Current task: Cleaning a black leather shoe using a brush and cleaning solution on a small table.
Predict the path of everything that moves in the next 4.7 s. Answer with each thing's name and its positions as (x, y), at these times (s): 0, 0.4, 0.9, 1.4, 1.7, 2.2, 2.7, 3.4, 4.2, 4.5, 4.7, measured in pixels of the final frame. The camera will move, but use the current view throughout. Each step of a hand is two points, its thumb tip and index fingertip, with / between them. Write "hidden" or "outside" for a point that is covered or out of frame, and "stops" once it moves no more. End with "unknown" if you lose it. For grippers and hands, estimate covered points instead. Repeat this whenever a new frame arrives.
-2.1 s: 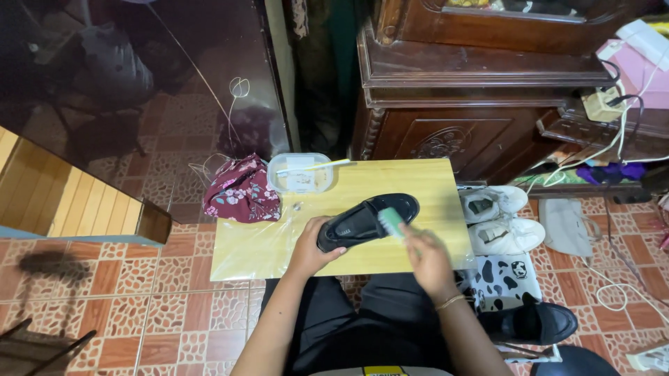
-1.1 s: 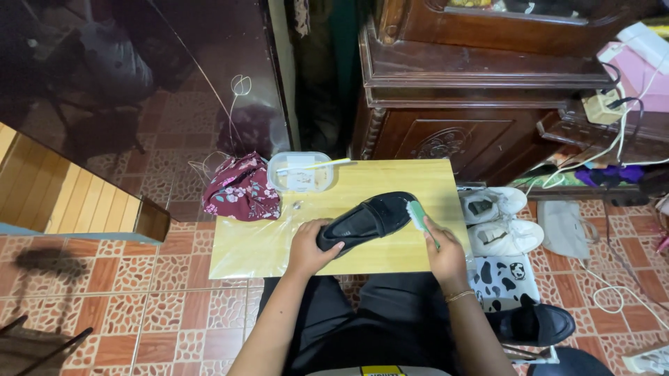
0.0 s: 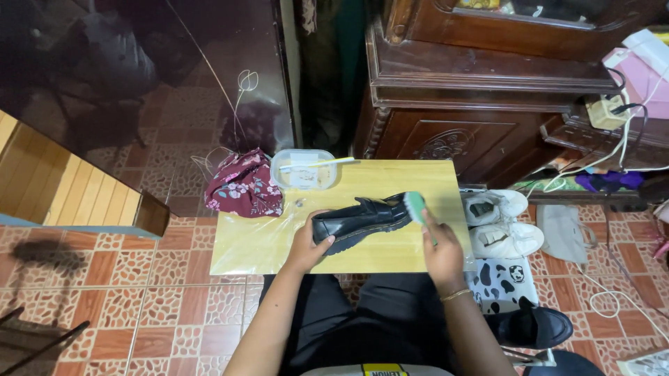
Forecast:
black leather loafer: (364, 219) (364, 218) (355, 205) (366, 213) (366, 210) (370, 214) (361, 221) (385, 224) (378, 228) (375, 228) (383, 229)
green scrub brush: (418, 211) (406, 211) (368, 214) (362, 213) (331, 228) (356, 219) (388, 216) (403, 218) (396, 215) (400, 237) (407, 231)
left hand: (335, 237)/(327, 208) (328, 230)/(324, 202) (333, 233)/(316, 205) (344, 243)/(324, 203) (343, 242)/(321, 203) (344, 251)/(324, 204) (366, 239)/(352, 195) (401, 237)/(384, 195) (387, 244)/(370, 200) (385, 243)/(368, 201) (392, 249)/(375, 206)
right hand: (426, 231)/(424, 211) (416, 233)/(411, 212) (380, 236)/(373, 218) (380, 232)/(372, 215) (351, 246)/(343, 236) (371, 239)/(371, 231) (400, 241)/(395, 215) (414, 239)/(410, 210) (406, 234)/(402, 214) (407, 255)/(407, 234) (414, 249)/(414, 228)

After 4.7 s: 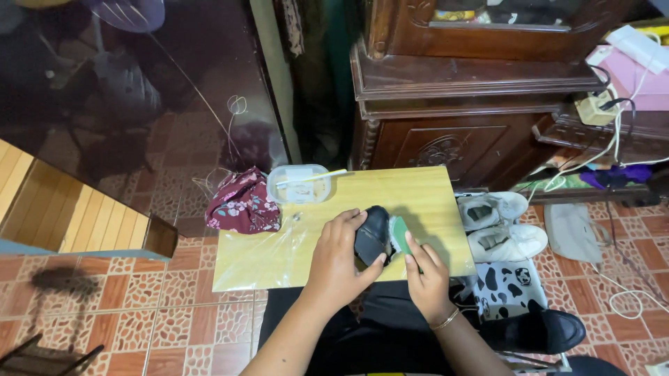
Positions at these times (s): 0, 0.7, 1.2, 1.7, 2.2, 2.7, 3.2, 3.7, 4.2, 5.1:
black leather loafer: (372, 236) (357, 230) (357, 241) (375, 247) (377, 251) (370, 248) (367, 245) (367, 242) (371, 254) (386, 260)
green scrub brush: (400, 237) (388, 245) (395, 238) (406, 233) (406, 244) (401, 246) (393, 254) (388, 249) (394, 248) (404, 248)
left hand: (382, 255)/(363, 214) (364, 247)/(344, 210) (367, 263)/(340, 219) (386, 275)/(359, 230) (388, 278)/(365, 234) (384, 271)/(360, 227) (377, 269)/(359, 223) (373, 267)/(363, 220) (363, 272)/(367, 217) (404, 275)/(379, 211)
right hand: (408, 255)/(407, 233) (401, 264)/(397, 245) (409, 255)/(403, 237) (434, 253)/(421, 230) (443, 268)/(419, 240) (434, 272)/(417, 244) (421, 282)/(408, 254) (418, 274)/(402, 250) (425, 273)/(407, 243) (428, 266)/(412, 240)

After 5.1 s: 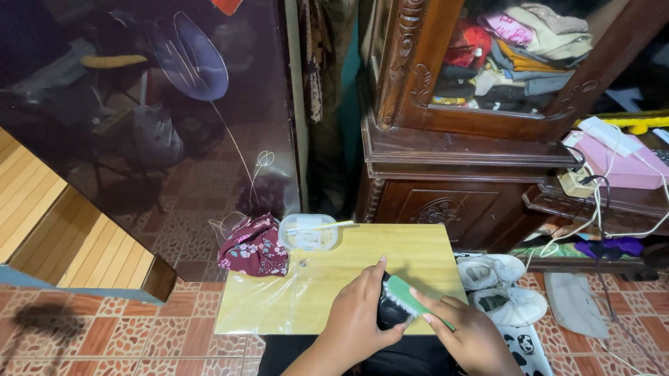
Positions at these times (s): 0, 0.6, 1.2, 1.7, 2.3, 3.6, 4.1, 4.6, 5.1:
black leather loafer: (390, 306) (392, 308) (395, 314) (395, 314) (391, 317) (375, 323) (381, 325) (387, 313) (382, 305)
green scrub brush: (406, 298) (406, 289) (408, 292) (406, 292) (405, 300) (389, 314) (394, 299) (402, 289) (401, 289)
left hand: (406, 322)/(384, 258) (403, 332)/(381, 264) (405, 339)/(390, 272) (403, 339)/(389, 275) (399, 342)/(385, 281) (380, 354)/(369, 299) (382, 355)/(376, 301) (390, 343)/(382, 287) (386, 328)/(377, 275)
right hand: (429, 317)/(414, 290) (419, 301)/(407, 282) (420, 303)/(412, 285) (417, 301)/(409, 285) (415, 312)/(407, 304) (409, 333)/(396, 306) (411, 314)/(399, 296) (411, 297)/(405, 281) (410, 300)/(400, 284)

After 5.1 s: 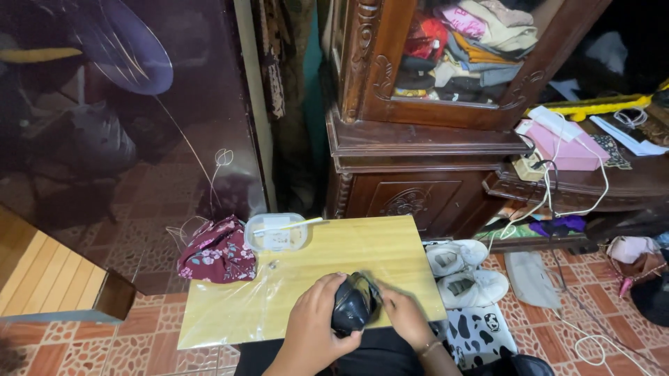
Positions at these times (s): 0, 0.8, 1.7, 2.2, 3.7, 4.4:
black leather loafer: (353, 305) (354, 305) (361, 284) (376, 300) (364, 303) (361, 305)
green scrub brush: (372, 286) (374, 287) (373, 269) (381, 276) (361, 273) (364, 279)
left hand: (358, 329)/(346, 275) (357, 328)/(348, 277) (379, 302)/(353, 256) (394, 305)/(373, 285) (363, 304)/(355, 299) (361, 306)/(355, 302)
right hand: (382, 296)/(372, 281) (382, 293)/(372, 278) (384, 283)/(375, 260) (393, 288)/(384, 267) (374, 281)/(364, 270) (377, 288)/(366, 271)

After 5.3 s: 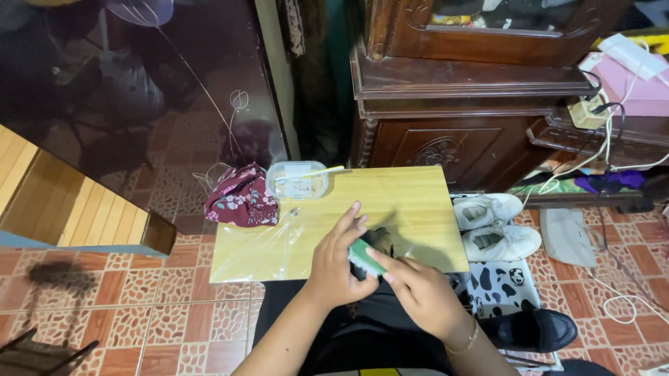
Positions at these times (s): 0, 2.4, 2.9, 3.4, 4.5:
black leather loafer: (371, 255) (379, 268) (381, 266) (381, 263) (375, 248)
green scrub brush: (368, 258) (404, 256) (405, 254) (405, 254) (392, 231)
left hand: (378, 266)/(366, 229) (370, 288)/(389, 241) (373, 286)/(390, 241) (372, 283)/(388, 239) (378, 276)/(371, 233)

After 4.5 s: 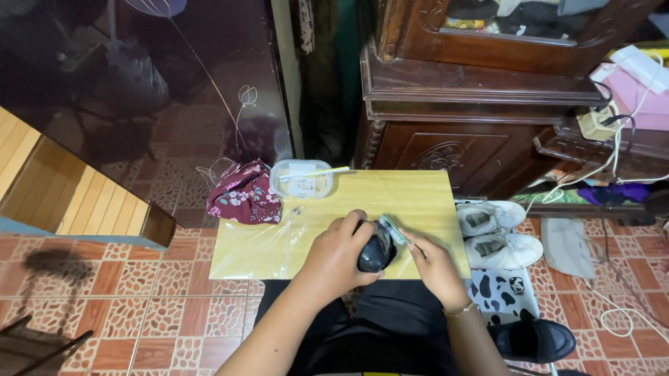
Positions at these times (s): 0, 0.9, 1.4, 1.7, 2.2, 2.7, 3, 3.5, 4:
black leather loafer: (377, 249) (384, 220) (348, 237) (353, 238) (352, 225) (357, 229) (355, 234) (367, 228) (358, 231)
green scrub brush: (394, 232) (386, 230) (375, 241) (351, 262) (381, 226) (398, 210) (360, 221) (334, 237) (352, 224)
left hand: (379, 276)/(374, 233) (383, 242)/(382, 196) (342, 242)/(318, 223) (314, 239)/(304, 232) (327, 244)/(316, 238) (330, 247)/(319, 239) (330, 247)/(319, 239) (333, 251)/(322, 242) (329, 246)/(320, 240)
right hand: (409, 245)/(401, 229) (406, 252)/(393, 236) (388, 265)/(382, 247) (368, 281)/(358, 264) (395, 244)/(389, 234) (406, 230)/(402, 219) (375, 236)/(371, 228) (351, 251)/(345, 245) (367, 237)/(357, 226)

